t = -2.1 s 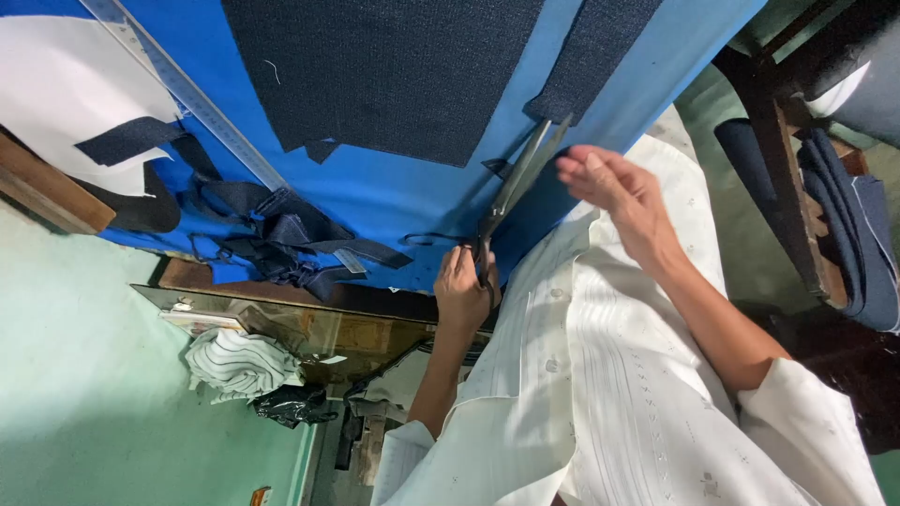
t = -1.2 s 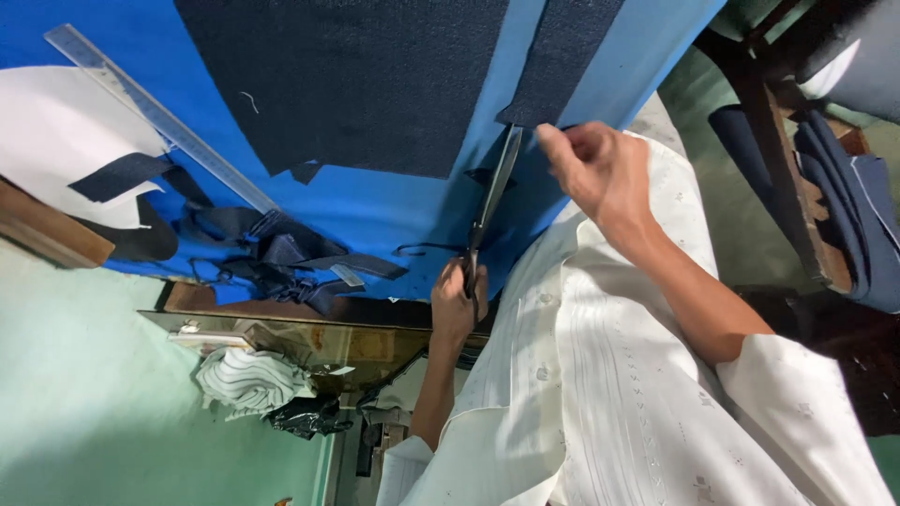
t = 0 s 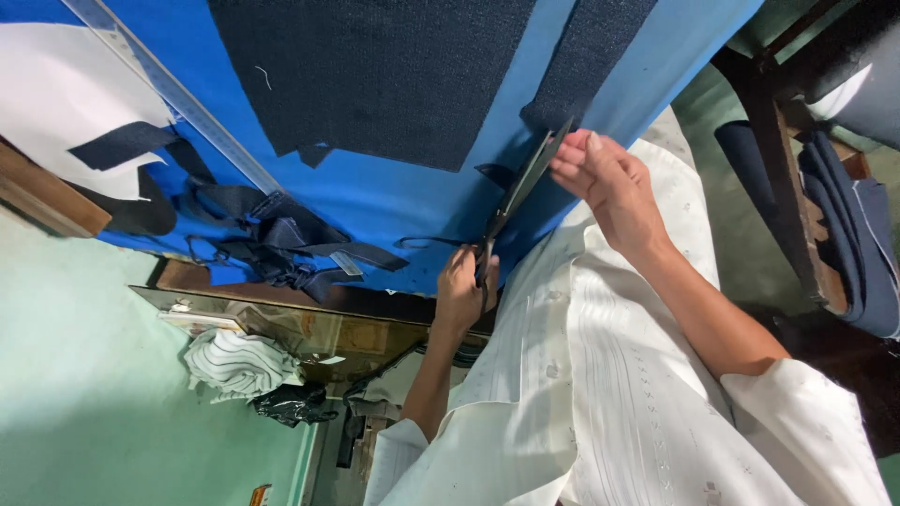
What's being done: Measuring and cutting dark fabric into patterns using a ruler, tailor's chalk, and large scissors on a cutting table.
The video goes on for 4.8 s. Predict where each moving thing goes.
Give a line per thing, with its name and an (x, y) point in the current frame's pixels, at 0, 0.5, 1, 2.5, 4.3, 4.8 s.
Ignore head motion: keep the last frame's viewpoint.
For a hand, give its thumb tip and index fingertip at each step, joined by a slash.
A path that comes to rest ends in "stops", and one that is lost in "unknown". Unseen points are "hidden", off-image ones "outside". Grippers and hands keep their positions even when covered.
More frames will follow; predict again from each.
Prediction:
large tailor's scissors: (502, 215) (489, 217) (488, 212) (471, 224) (403, 235) (403, 235)
narrow dark fabric strip: (588, 59) (590, 61) (582, 66) (674, 79) stops
small dark fabric scrap: (492, 173) (492, 173) (492, 173) (492, 173) (512, 189) (550, 115)
left hand: (496, 258)/(488, 258) (483, 258)/(478, 268) (487, 256)/(478, 275) (474, 259)/(458, 288) (526, 194)/(515, 189) (528, 140)/(531, 111)
right hand: (593, 138)/(568, 136) (556, 127)/(548, 136) (549, 134)/(543, 134) (542, 142)/(532, 148) unknown

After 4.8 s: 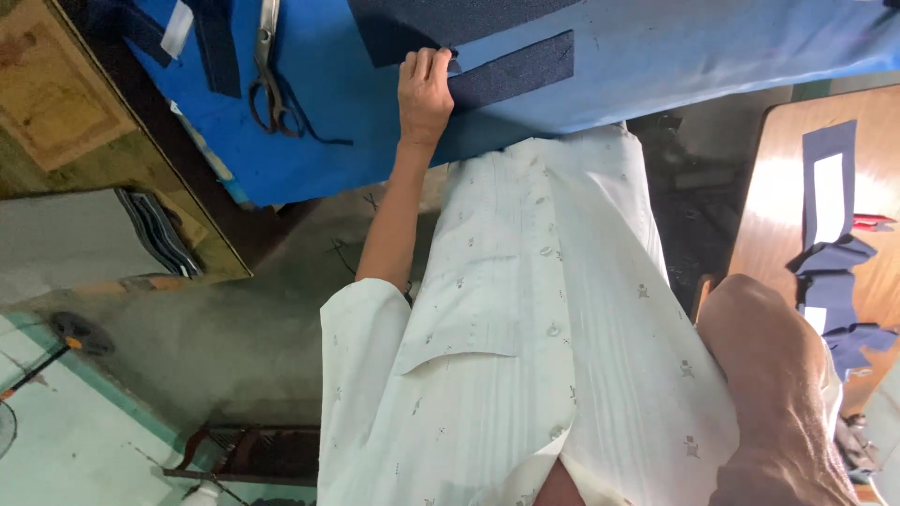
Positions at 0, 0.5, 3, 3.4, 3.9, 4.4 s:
long metal ruler: hidden hidden outside (474, 118) (472, 127) (481, 123)
pink tailor's chalk: hidden hidden (561, 155) (490, 217) (487, 185) (528, 151)
small dark fabric scrap: (453, 63) (333, 124) (326, 50) stops
left hand: (438, 59)/(447, 54) (336, 123)/(326, 118) outside (475, 114)/(468, 109) (482, 127)/(475, 120) (483, 129)/(475, 122)

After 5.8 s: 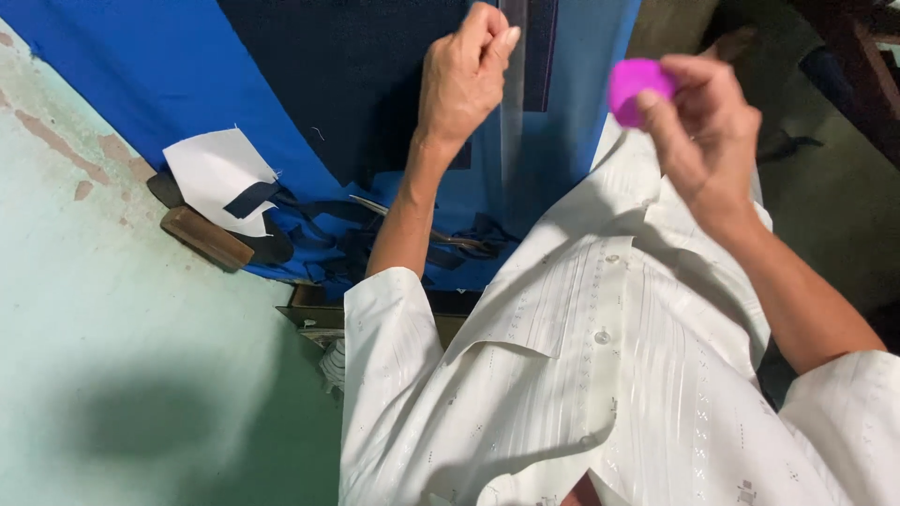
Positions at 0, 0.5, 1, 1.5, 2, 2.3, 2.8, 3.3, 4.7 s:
large tailor's scissors: (436, 235) (436, 235) (436, 235) (434, 217) (485, 226) (524, 204) (543, 185) (545, 185) (546, 173)
narrow dark fabric strip: (540, 49) (540, 49) (540, 49) (540, 49) (540, 49) (540, 49) (540, 49) (527, 32) (543, 14)
left hand: (513, 32)/(500, 47) (423, 81)/(425, 98) (455, 231)/(439, 221) (484, 241)/(458, 242) (495, 257)/(498, 274) (513, 253)/(505, 270) (530, 229)/(526, 247) (534, 223)/(532, 232) (534, 205)/(534, 224)

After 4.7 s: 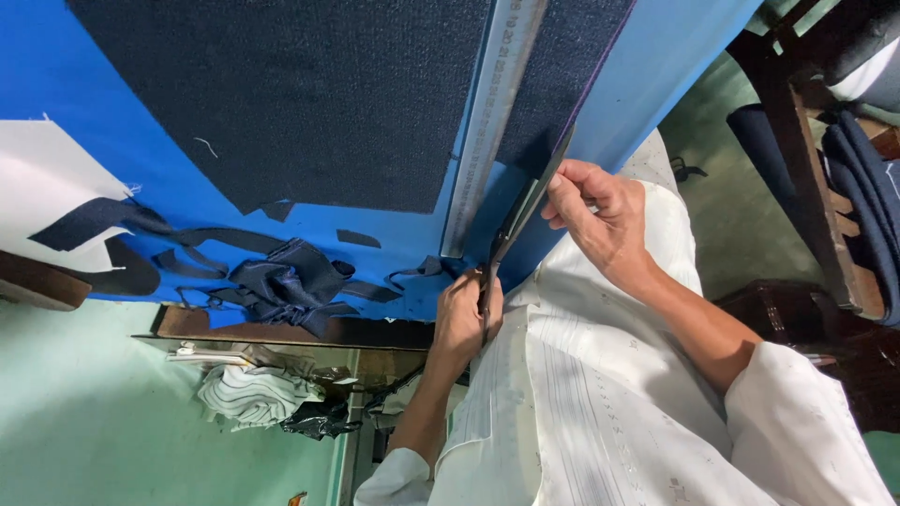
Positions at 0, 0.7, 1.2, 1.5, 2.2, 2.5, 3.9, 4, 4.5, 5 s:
large tailor's scissors: (509, 232) (521, 210) (531, 198) (534, 193) (542, 178) (550, 162) (357, 243) (320, 261) (304, 287) (301, 276)
narrow dark fabric strip: (562, 77) (578, 49) (584, 25) (584, 15) (585, 0) outside (563, 90) stops
left hand: (497, 278)/(494, 296) (504, 267)/(498, 288) (511, 255)/(508, 275) (515, 257)/(505, 275) (523, 242)/(513, 264) (525, 237)/(514, 266) (419, 268)/(423, 295) (380, 272)/(388, 302) (387, 300)/(357, 312) (441, 253)/(428, 251)
right hand: (551, 181)/(545, 178) (552, 180)/(547, 175) (555, 179)/(549, 180) (559, 180)/(555, 181) (561, 179)/(558, 185) (559, 178)/(557, 183) (689, 143)/(733, 111) (675, 154)/(679, 128) (700, 186)/(728, 128) outside

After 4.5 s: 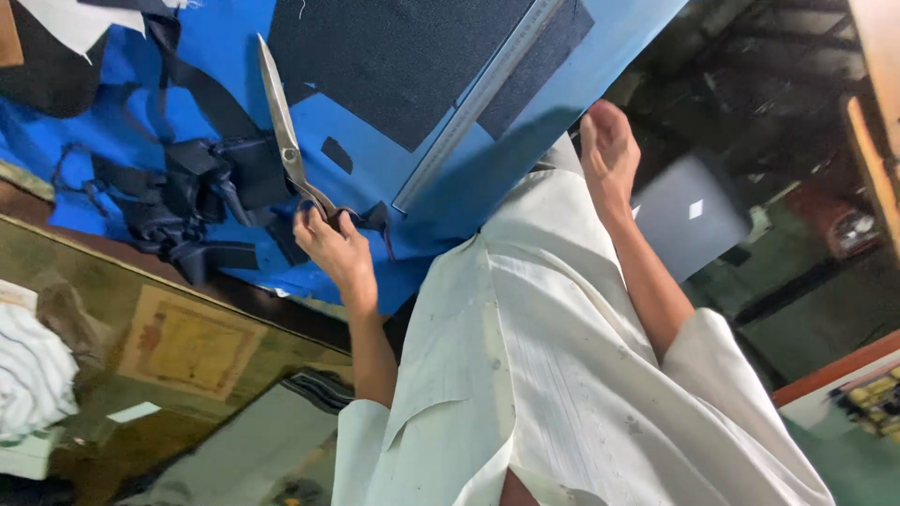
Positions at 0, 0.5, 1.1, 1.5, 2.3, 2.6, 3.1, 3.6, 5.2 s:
large tailor's scissors: (291, 157) (271, 152) stops
long metal ruler: (478, 98) (478, 98) (478, 98) (478, 98) (478, 98) (478, 98) (478, 98) (478, 98) (407, 51)
narrow dark fabric strip: (537, 67) (537, 67) (545, 71) (590, 82) outside outside outside hidden hidden
left hand: (343, 213)/(316, 209) (430, 154)/(413, 160) (519, 116)/(491, 107) (587, 116)/(572, 113) outside outside outside (546, 138)/(545, 127) (392, 154)/(374, 159)
right hand: (587, 118)/(597, 101) (659, 48)/(655, 28) (650, 94)/(638, 94) (638, 62)/(560, 111) outside outside outside (799, 117)/(772, 149) unknown

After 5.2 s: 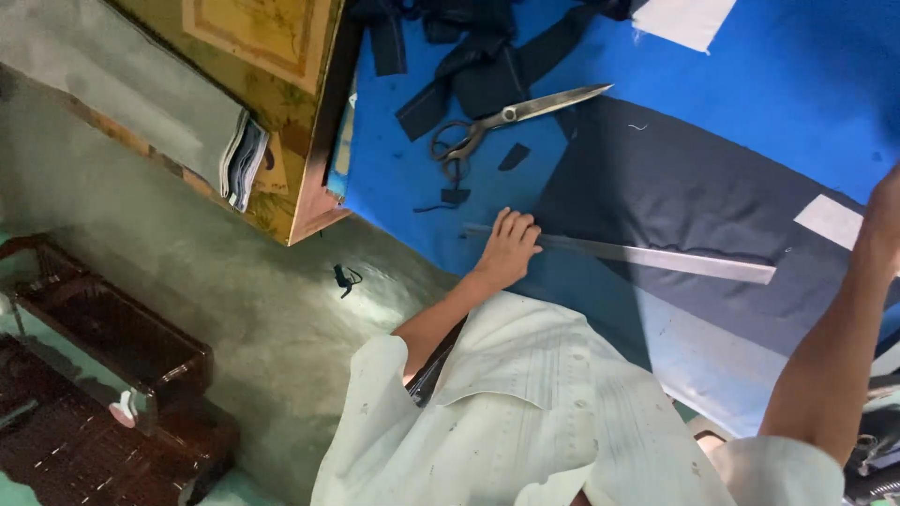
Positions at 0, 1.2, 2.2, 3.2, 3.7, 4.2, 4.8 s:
long metal ruler: (619, 252) (425, 96) (399, 75) (390, 74) (346, 79) (399, 89) (665, 307)
pink tailor's chalk: hidden hidden hidden hidden hidden (576, 433) outside
large dark fabric panel: (689, 218) (730, 260) (578, 239) (629, 242) stops
left hand: (540, 245)/(536, 234) (662, 157)/(657, 150) (429, 231)/(426, 216) (393, 100)/(377, 91) (348, 114)/(346, 108) (432, 157)/(444, 162) (660, 346)/(659, 344)

